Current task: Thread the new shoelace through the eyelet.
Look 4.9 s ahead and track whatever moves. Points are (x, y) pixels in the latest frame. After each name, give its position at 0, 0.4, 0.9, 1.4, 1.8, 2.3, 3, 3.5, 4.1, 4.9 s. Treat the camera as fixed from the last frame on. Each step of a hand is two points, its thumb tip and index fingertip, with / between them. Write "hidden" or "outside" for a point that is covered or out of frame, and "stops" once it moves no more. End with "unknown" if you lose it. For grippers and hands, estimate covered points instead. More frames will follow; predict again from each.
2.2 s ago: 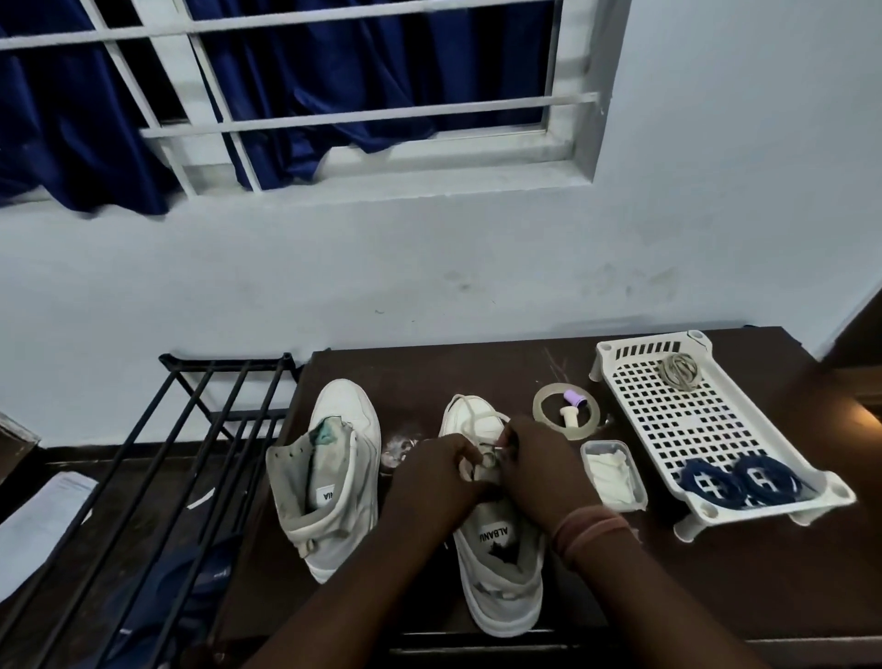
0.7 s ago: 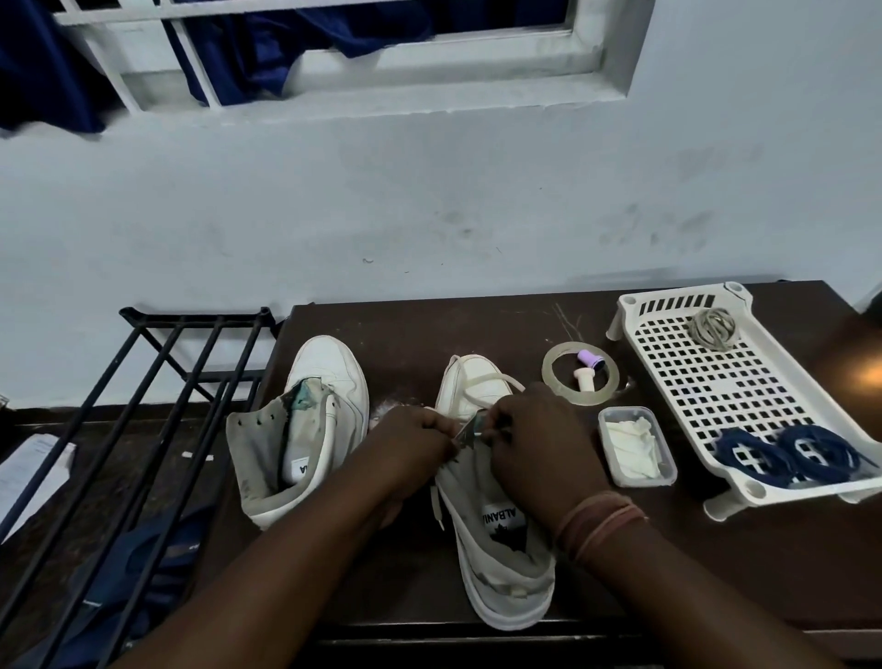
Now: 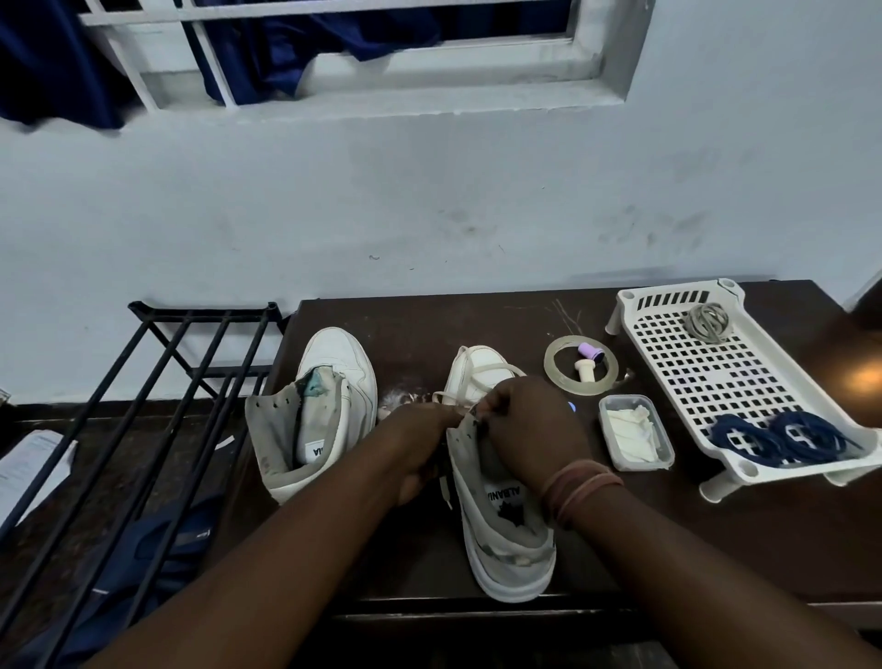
off-white shoelace: (469, 393) (465, 398) (460, 398) (457, 404) (440, 407) (447, 406) (440, 429) (427, 397) (443, 409) (512, 403)
left hand: (481, 426)/(490, 424) (422, 374)/(454, 397) (460, 404)/(454, 425) (455, 421)/(435, 448) (407, 328)/(416, 352) (470, 389)/(448, 397) (460, 344)/(479, 351) (354, 313)/(376, 312) (431, 342)/(435, 361) (487, 372)/(482, 382)
right hand: (495, 417)/(484, 426) (521, 414)/(526, 397) (517, 420)/(527, 405) (529, 420)/(524, 408) (531, 415)/(526, 408) (525, 415)/(516, 406) (533, 286)/(511, 302) (558, 325)/(559, 359) (531, 365)/(520, 381) (503, 415)/(518, 402)

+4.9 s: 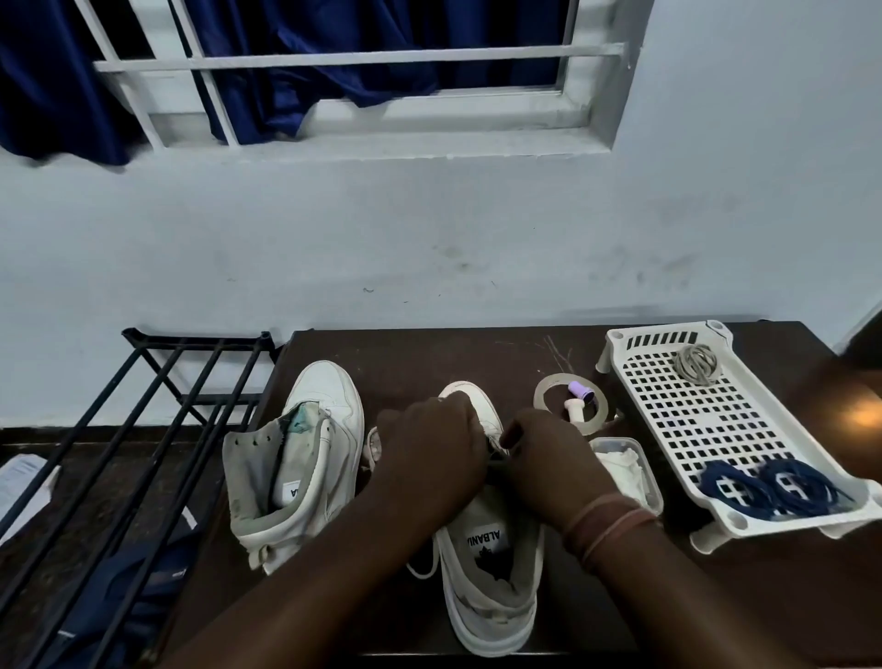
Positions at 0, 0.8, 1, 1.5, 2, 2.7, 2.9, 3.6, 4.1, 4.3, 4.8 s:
white high-top sneaker: (488, 531) (492, 526) (493, 525) (480, 518) stops
off-white shoelace: (496, 446) (376, 478) (375, 475) (487, 444) (472, 443) (490, 445) (477, 445) (471, 442) (468, 441) (470, 443) (484, 441)
left hand: (471, 414)/(467, 424) (489, 437)/(483, 452) (491, 435)/(486, 450) (461, 457)/(452, 431) (452, 460)/(435, 433) (452, 460)/(446, 427) (451, 457)/(447, 431) (445, 420)/(438, 459) (432, 435)/(424, 450) (414, 428)/(411, 438) (442, 416)/(441, 420)
right hand: (487, 457)/(504, 444) (519, 441)/(506, 445) (524, 450)/(499, 452) (566, 390)/(548, 393) (520, 427)/(518, 449) (551, 366)/(584, 413) (511, 454)/(508, 445) (524, 455)/(493, 422) (517, 439)/(537, 459) (530, 437)/(548, 460) (504, 411)/(509, 402)

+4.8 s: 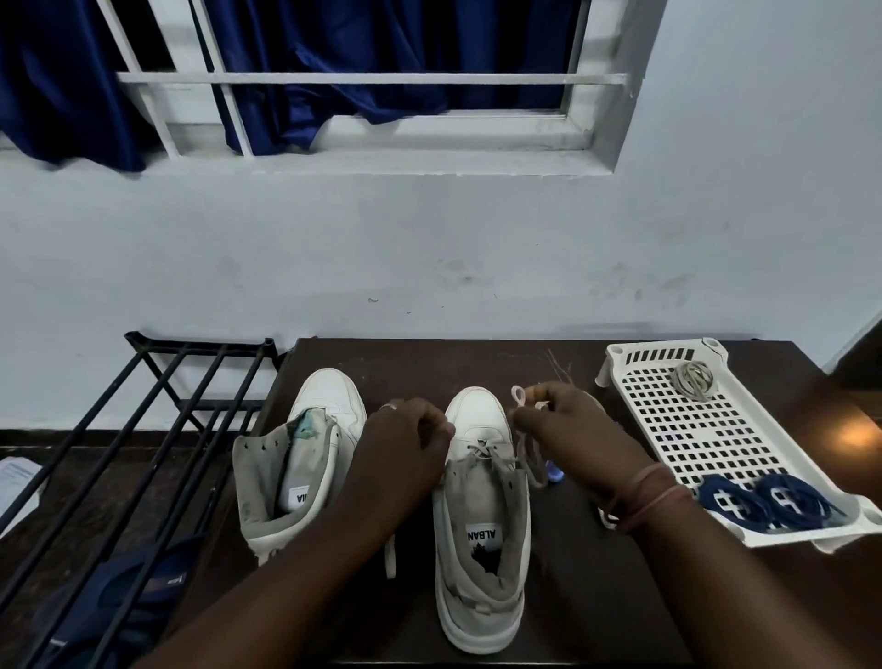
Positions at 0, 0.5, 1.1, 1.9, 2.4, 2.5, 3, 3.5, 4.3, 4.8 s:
off-white shoelace: (489, 450) (492, 431) (523, 438) (466, 448) (456, 452) (455, 453) (459, 451) (462, 447) (434, 439) (437, 459)
left hand: (449, 424)/(447, 429) (495, 438)/(481, 425) (490, 451)/(459, 458) (454, 474)/(462, 471) (456, 470)/(461, 466) (456, 456)/(461, 467) (462, 463)/(465, 462) (446, 460)/(452, 455) (416, 351)/(431, 385) (448, 398)/(440, 440)
right hand: (510, 420)/(515, 413) (511, 431)/(494, 406) (549, 390)/(533, 379) (479, 450)/(468, 455) (474, 458)/(464, 462) (476, 458)/(466, 459) (474, 466)/(471, 460) (485, 455)/(482, 442) (506, 460)/(522, 450) (507, 458)/(521, 447)

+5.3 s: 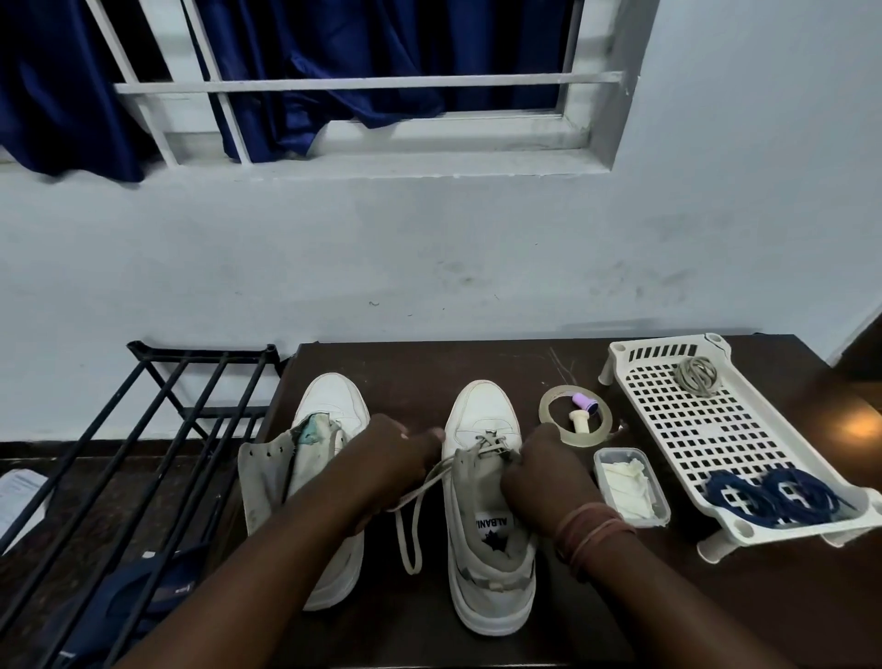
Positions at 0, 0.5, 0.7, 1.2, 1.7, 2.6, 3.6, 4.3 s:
off-white shoelace: (438, 469) (465, 450) (474, 449) (439, 472) (442, 463) (445, 449) (496, 442) (500, 444)
left hand: (446, 425)/(423, 456) (454, 454)/(427, 484) (459, 457)/(439, 466) (457, 398)/(441, 431) (432, 356)/(442, 317) (454, 401)/(464, 394) (481, 428)/(473, 437) (491, 451)/(479, 464)
right hand: (521, 462)/(529, 450) (520, 465)/(529, 453) (521, 465)/(530, 453) (506, 397)/(518, 421) (452, 404)/(454, 437) (507, 403)/(501, 423) (528, 452)/(521, 457) (519, 458)/(513, 455)

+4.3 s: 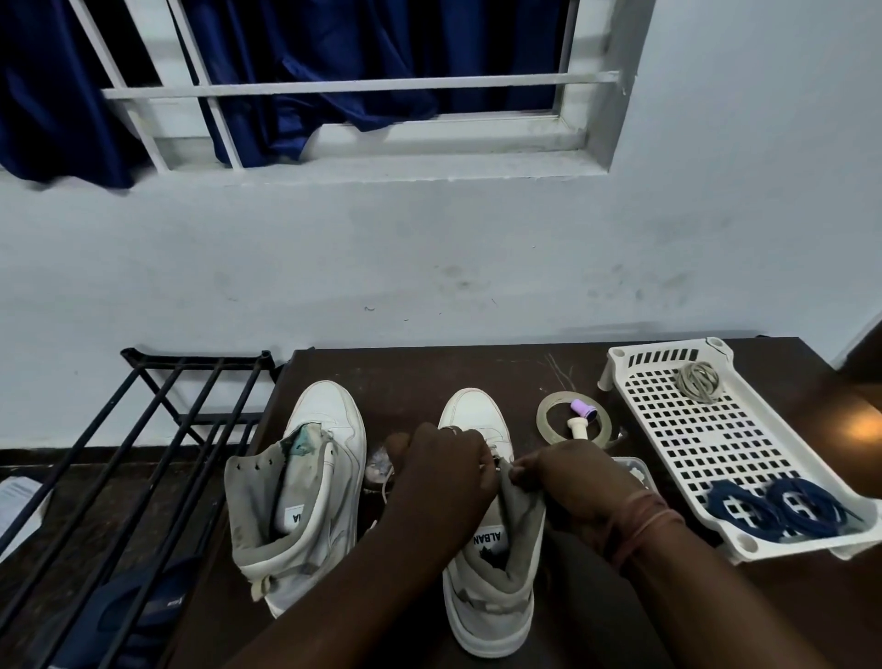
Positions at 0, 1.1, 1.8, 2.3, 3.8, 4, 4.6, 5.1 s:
off-white shoelace: (495, 455) (499, 458) (492, 464) (522, 453) (484, 461) (483, 458) (516, 459) (461, 454)
left hand: (486, 463)/(474, 476) (479, 471)/(454, 435) (472, 472)/(453, 444) (477, 471)/(450, 441) (445, 454)/(432, 471) (430, 450)/(425, 467) (487, 460)/(463, 487) (454, 478)/(459, 484)
right hand: (515, 469)/(508, 466) (599, 382)/(586, 376) (525, 431)/(545, 461) (594, 362)/(592, 399) (532, 450)/(541, 484) (543, 447)/(549, 474) (515, 412)/(509, 399) (486, 464)/(475, 472)

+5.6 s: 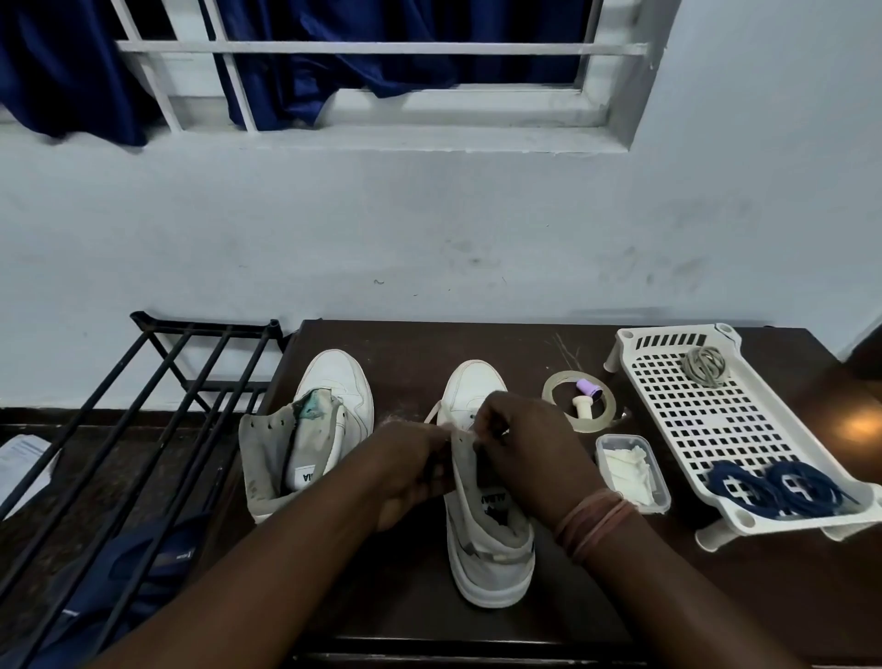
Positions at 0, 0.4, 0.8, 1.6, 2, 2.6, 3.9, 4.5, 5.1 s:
off-white shoelace: (459, 421) (455, 413) (436, 438) (432, 410) (450, 430) (447, 438) (450, 422) (495, 423) (503, 434)
left hand: (458, 430)/(476, 441) (410, 392)/(422, 387) (462, 408)/(442, 449) (410, 330)/(423, 379) (434, 395)/(423, 415) (467, 374)/(441, 407) (432, 365)/(443, 367) (488, 396)/(484, 406) (495, 430)/(485, 435)
right hand: (486, 433)/(477, 435) (505, 444)/(524, 431) (505, 437)/(521, 439) (508, 438)/(523, 438) (508, 440)/(524, 435) (497, 366)/(508, 404) (519, 393)/(511, 402) (492, 418)/(520, 435) (521, 439)/(518, 444)

